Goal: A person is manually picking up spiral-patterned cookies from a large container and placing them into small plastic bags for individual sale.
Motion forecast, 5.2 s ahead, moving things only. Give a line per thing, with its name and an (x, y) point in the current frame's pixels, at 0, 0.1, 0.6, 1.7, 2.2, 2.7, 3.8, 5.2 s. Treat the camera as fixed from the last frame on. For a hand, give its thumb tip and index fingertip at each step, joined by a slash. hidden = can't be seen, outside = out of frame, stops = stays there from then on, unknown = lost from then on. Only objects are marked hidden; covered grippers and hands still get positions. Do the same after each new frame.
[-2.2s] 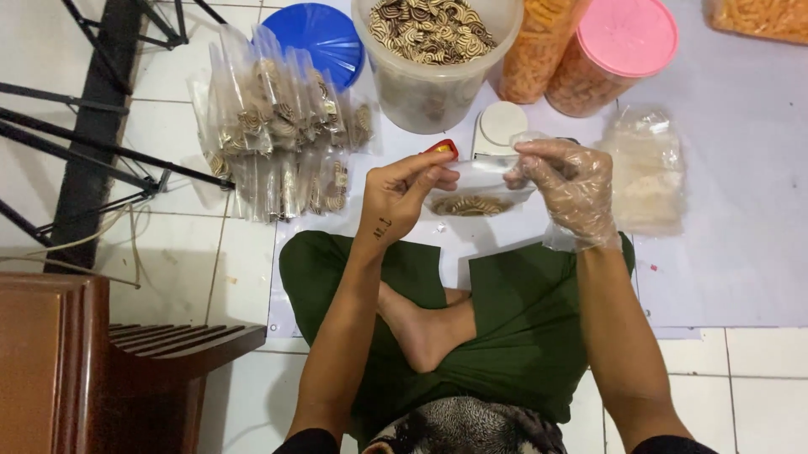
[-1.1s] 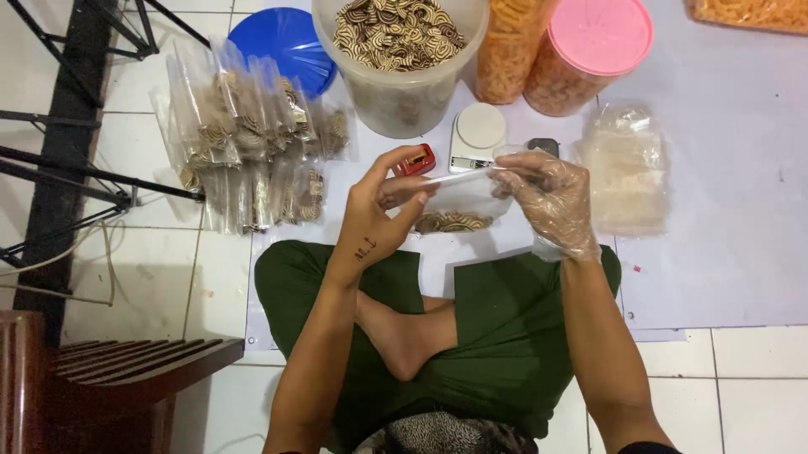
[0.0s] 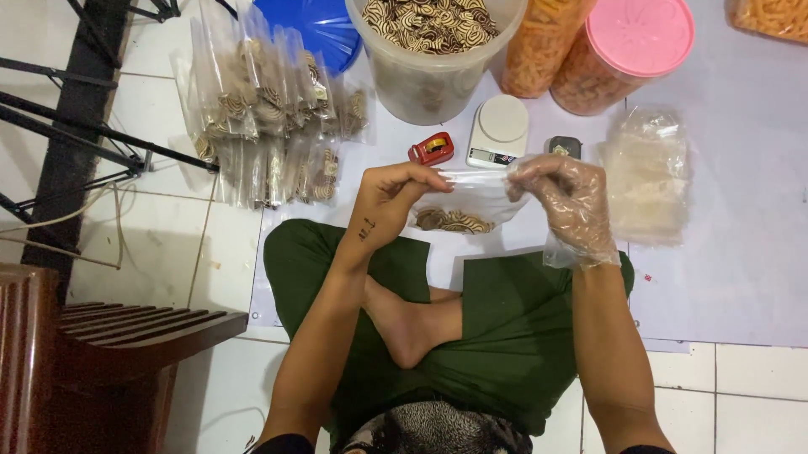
clear bag of spiral cookies: (462, 206) (459, 204) (460, 201) (459, 200) (466, 204) (467, 205) (488, 214) (480, 198)
left hand: (428, 179)/(444, 187) (420, 183)/(443, 191) (446, 189)/(440, 184) (435, 184)/(443, 169) (430, 182)/(447, 176) (440, 192)/(452, 182) (448, 197)/(459, 195) (438, 182)/(452, 174)
right hand: (525, 175)/(518, 177) (528, 177)/(519, 182) (502, 188)/(512, 167) (507, 188)/(508, 175) (520, 190)/(518, 183) (511, 196)/(512, 181) (526, 206)/(514, 199) (535, 193)/(530, 184)

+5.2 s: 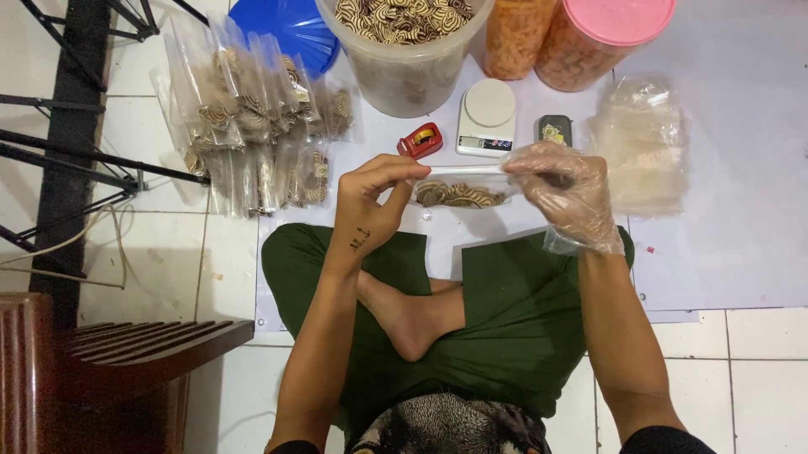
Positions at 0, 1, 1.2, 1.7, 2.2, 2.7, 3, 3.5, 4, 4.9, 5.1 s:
clear bag of spiral cookies: (461, 188) (461, 187) (461, 189) (462, 186) (463, 195) (477, 166) (473, 164) (456, 204) (458, 216) stops
left hand: (416, 177)/(429, 168) (422, 177)/(426, 163) (421, 172)/(427, 158) (409, 168)/(426, 165) (428, 182)/(438, 174) (327, 204)/(281, 193) (305, 258)/(262, 259) (397, 208)/(369, 164) (422, 200)/(431, 202) (439, 194)/(442, 198) (441, 196)/(444, 200)
right hand: (518, 177)/(512, 168) (510, 173)/(510, 166) (509, 170)/(511, 159) (515, 173)/(512, 171) (493, 186)/(490, 171) (501, 154)/(498, 156) (496, 155)/(495, 153) (468, 186)/(461, 183) (482, 206)/(468, 200) (511, 208)/(497, 200) (503, 215)/(490, 194)

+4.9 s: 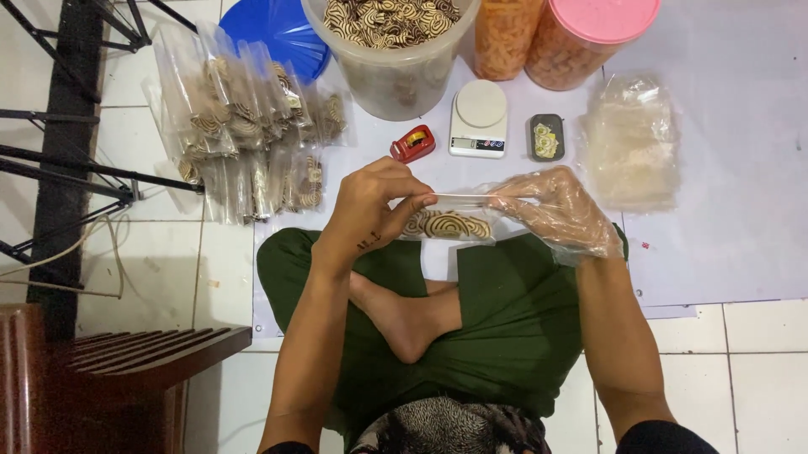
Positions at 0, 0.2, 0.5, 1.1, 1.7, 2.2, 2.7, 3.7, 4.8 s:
clear bag of spiral cookies: (448, 218) (448, 217) (449, 213) (484, 190) (490, 191) (481, 192) (446, 184) hidden hidden
red tape dispenser: (413, 144) (413, 144) (413, 144) (413, 144) (413, 144) (413, 144) (414, 153) (409, 159) (414, 162)
left hand: (431, 193)/(434, 197) (433, 195)/(437, 199) (444, 198)/(448, 198) (292, 247)/(264, 242) (312, 250)/(285, 232) (361, 162)/(362, 151) (404, 158)/(401, 153) (405, 169)/(399, 164) (403, 159)/(400, 166)
right hand: (503, 205)/(489, 197) (495, 212)/(482, 191) (455, 206)/(445, 195) (506, 190)/(500, 183) (512, 180)/(507, 171) (502, 171)/(500, 174) (433, 166)/(422, 142) (420, 157)/(421, 149) (430, 160)/(425, 153)

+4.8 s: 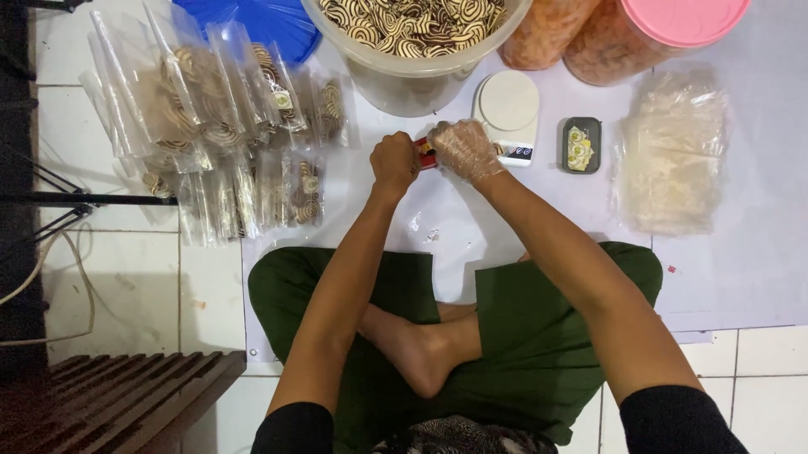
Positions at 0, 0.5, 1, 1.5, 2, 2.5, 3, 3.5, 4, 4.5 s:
clear bag of spiral cookies: hidden hidden hidden hidden hidden (469, 197) (497, 329) (512, 439) outside outside
red tape dispenser: (425, 153) (422, 153) (420, 154) (419, 158) (416, 157) (408, 123) stops
left hand: (413, 149)/(408, 157) (393, 151)/(393, 159) (393, 157)/(394, 158) (390, 161)/(390, 162) (379, 164)/(375, 168) (383, 174)/(365, 150) (497, 321)/(468, 236) (497, 417)/(477, 374) (473, 435)/(457, 427) outside
right hand: (444, 150)/(439, 141) (443, 148)/(439, 139) (443, 145)/(441, 144) (440, 145)/(437, 152) (440, 149)/(438, 151) (460, 161)/(464, 165) (502, 292)/(498, 285) (535, 418)/(530, 408) outside outside

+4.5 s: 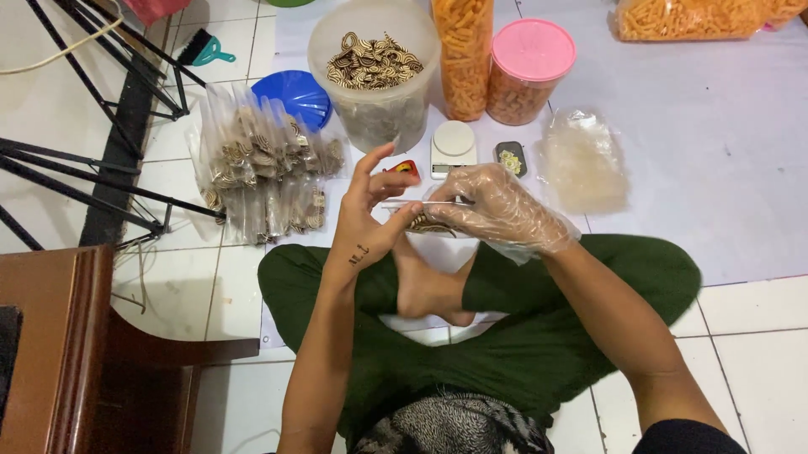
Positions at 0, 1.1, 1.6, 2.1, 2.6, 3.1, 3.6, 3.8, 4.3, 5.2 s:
clear bag of spiral cookies: (427, 218) (445, 177) (449, 167) (467, 154) (481, 140) (436, 155) (310, 181) (324, 189) (321, 180) (334, 199)
left hand: (420, 205)/(391, 144) (437, 170)/(436, 160) (441, 156)/(442, 147) (456, 145)/(453, 135) (473, 122)/(463, 127) (435, 149)/(431, 146) (302, 192)/(305, 200) (314, 193)/(317, 199) (322, 194)/(309, 190) (493, 184)/(487, 201)
right hand: (431, 211)/(430, 209) (461, 158)/(455, 152) (459, 153)/(443, 153) (473, 138)/(458, 144) (485, 130)/(476, 130) (436, 134)/(433, 128) (421, 165)/(410, 149) (420, 163)/(403, 152) (425, 179)/(410, 165) (540, 126)/(489, 110)

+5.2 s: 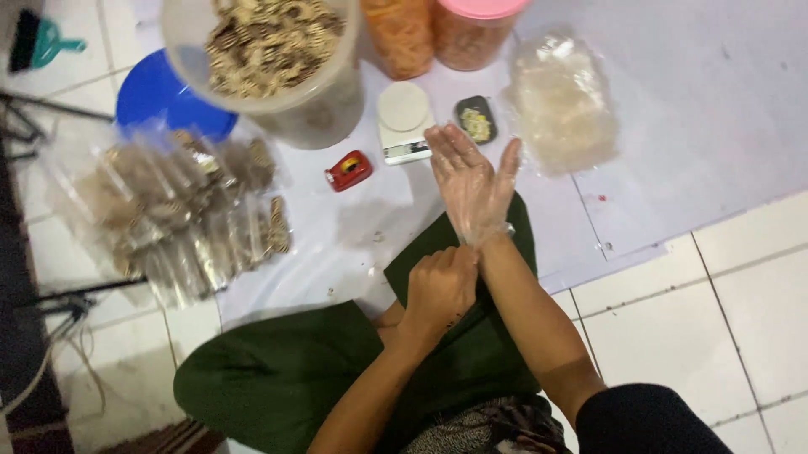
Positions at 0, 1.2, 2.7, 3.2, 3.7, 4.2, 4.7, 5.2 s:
empty clear plastic bag: hidden (578, 92) (344, 277) (410, 280) (338, 218) (259, 194) (258, 187) (263, 181)
left hand: (470, 252)/(467, 273) (432, 238)/(425, 221) (363, 296)/(356, 335) (421, 282)/(406, 303) (316, 212)/(305, 229) (251, 180)/(244, 192) (241, 167)/(234, 181) (245, 166)/(240, 175)
right hand: (522, 146)/(446, 124) (618, 81)/(617, 69) (404, 294)/(409, 255) (422, 267)/(408, 253) (374, 209)/(349, 177) (265, 32)/(232, 34) (275, 64)/(252, 51) (252, 60)/(236, 44)

